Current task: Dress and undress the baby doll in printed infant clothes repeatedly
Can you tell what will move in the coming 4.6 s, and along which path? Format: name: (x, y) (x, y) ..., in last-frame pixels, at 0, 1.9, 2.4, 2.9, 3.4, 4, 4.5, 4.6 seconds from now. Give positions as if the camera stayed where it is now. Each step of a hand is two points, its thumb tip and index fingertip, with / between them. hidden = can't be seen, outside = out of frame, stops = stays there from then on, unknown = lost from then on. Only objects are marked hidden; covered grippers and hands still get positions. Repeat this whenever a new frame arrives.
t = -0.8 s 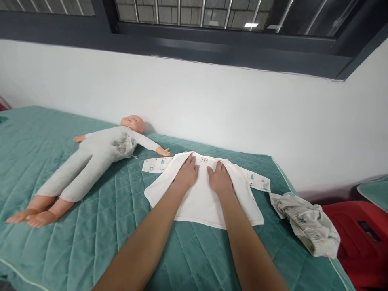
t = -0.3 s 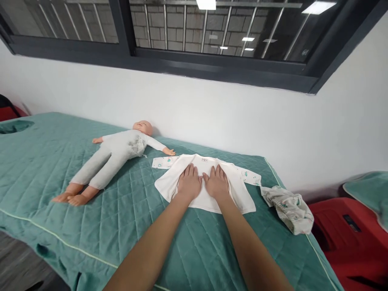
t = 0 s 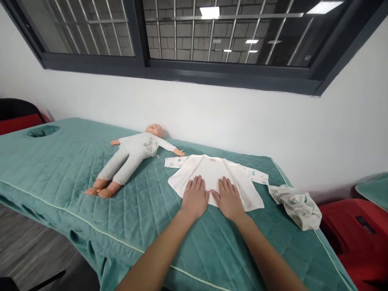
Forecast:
baby doll: (137, 149) (218, 167) (217, 173) (221, 174) (232, 178) (229, 179) (233, 172) (230, 173)
printed baby shirt: (212, 179) (212, 179) (192, 190) (198, 184) (201, 185) (202, 187) (200, 184) (199, 185)
left hand: (208, 190)/(204, 180) (209, 169)/(210, 167) (194, 166)/(194, 163) (188, 158)/(190, 160) (183, 158)/(186, 160) (196, 161)/(198, 163) (197, 164)/(195, 161) (197, 164)/(195, 164)
right hand: (213, 191)/(220, 181) (220, 143)/(224, 144) (191, 156)/(190, 154) (194, 154)/(195, 151) (198, 160)/(202, 160) (199, 160)/(201, 157) (249, 166)/(251, 168) (249, 167)/(250, 167)

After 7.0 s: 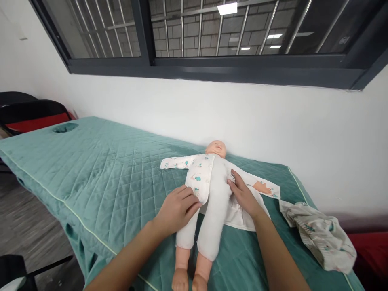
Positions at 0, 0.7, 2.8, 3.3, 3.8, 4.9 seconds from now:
baby doll: (215, 183) (214, 178) (210, 171) (207, 187) stops
printed baby shirt: (199, 178) hidden (246, 191) (226, 176) (223, 171) (204, 176)
left hand: (199, 203)/(198, 206) (258, 185)/(259, 183) (242, 179)/(241, 174) (225, 156)/(221, 161) (218, 158)/(216, 159) (177, 198)/(183, 192)

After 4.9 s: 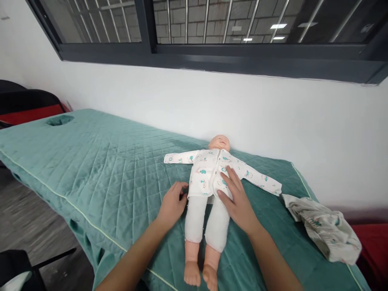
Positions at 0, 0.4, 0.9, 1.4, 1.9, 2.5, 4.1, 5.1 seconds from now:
printed baby shirt: (211, 171) (214, 175) (215, 176) (215, 175) (214, 172) (233, 180) (239, 188) (239, 188)
printed baby pants: (324, 228) (324, 228) (324, 228) (324, 228) (324, 228) (324, 228) (324, 228) (320, 238)
left hand: (184, 194)/(190, 187) (187, 201)/(191, 189) (182, 197)/(185, 195) (181, 197)/(184, 197) (197, 191)/(198, 184) (180, 175)/(178, 184) (178, 183)/(173, 179) (181, 189)/(178, 178)
right hand: (219, 190)/(220, 173) (234, 212)/(242, 195) (238, 211)/(238, 201) (240, 213)/(241, 197) (224, 198)/(223, 193) (244, 192)/(243, 199) (269, 231)/(270, 226) (260, 211)/(261, 205)

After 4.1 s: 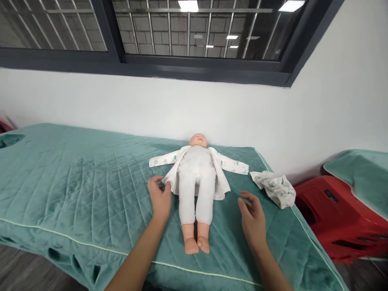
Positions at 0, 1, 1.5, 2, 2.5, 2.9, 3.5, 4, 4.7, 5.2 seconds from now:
baby doll: (197, 170) (197, 170) (197, 170) (197, 170) (198, 165) (201, 158) (201, 162) stops
printed baby shirt: (218, 173) (218, 173) (216, 164) (217, 167) (217, 159) (216, 153) (218, 156) (219, 159) (218, 158) (219, 163)
printed baby pants: (276, 188) (273, 194) (269, 199) stops
left hand: (167, 180)/(162, 178) (171, 185)/(166, 176) (180, 183)/(183, 175) (177, 160)/(180, 160) (187, 155)/(192, 158) (190, 149)/(195, 152) (154, 149)/(159, 147) (157, 155)/(156, 153) (178, 173)/(178, 162) unknown
right hand: (242, 198)/(242, 195) (234, 186)/(235, 182) (219, 181)/(214, 178) (224, 166)/(222, 167) (212, 158)/(207, 161) unknown

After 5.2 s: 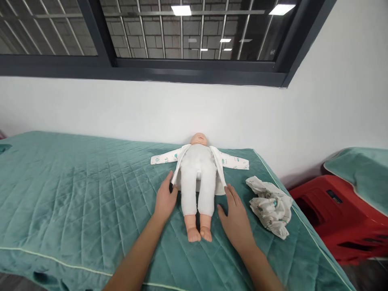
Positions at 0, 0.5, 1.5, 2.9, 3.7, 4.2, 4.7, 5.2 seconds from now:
printed baby pants: (270, 205) (274, 222) hidden (177, 241) (199, 241) (194, 247) (195, 251) (200, 223)
right hand: (222, 203)/(224, 185) (269, 201)/(280, 205) unknown

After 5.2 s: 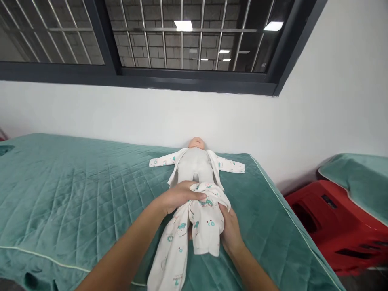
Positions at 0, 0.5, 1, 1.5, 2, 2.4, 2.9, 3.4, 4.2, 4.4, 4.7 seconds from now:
printed baby pants: (194, 222) (193, 202) (189, 201) (182, 200) (188, 198) (185, 198) (187, 194) (191, 199) (196, 223) (193, 223) (194, 221)
left hand: (208, 197)/(210, 196) (203, 173)/(203, 173) (189, 173)/(188, 173) (185, 169)/(184, 171) (190, 177)/(189, 177) (182, 166)/(184, 167) (184, 168)/(187, 171) (183, 178)/(189, 180) (183, 240)/(180, 234) (178, 235)/(177, 235) (179, 228)/(179, 230)
right hand: (217, 200)/(212, 194) (212, 179)/(208, 179) (211, 179)/(209, 177) (188, 179)/(190, 173) (193, 169)/(195, 170) (186, 176)/(184, 172) (186, 177)/(184, 175) (186, 181)/(186, 181) (191, 203)/(189, 203) stops

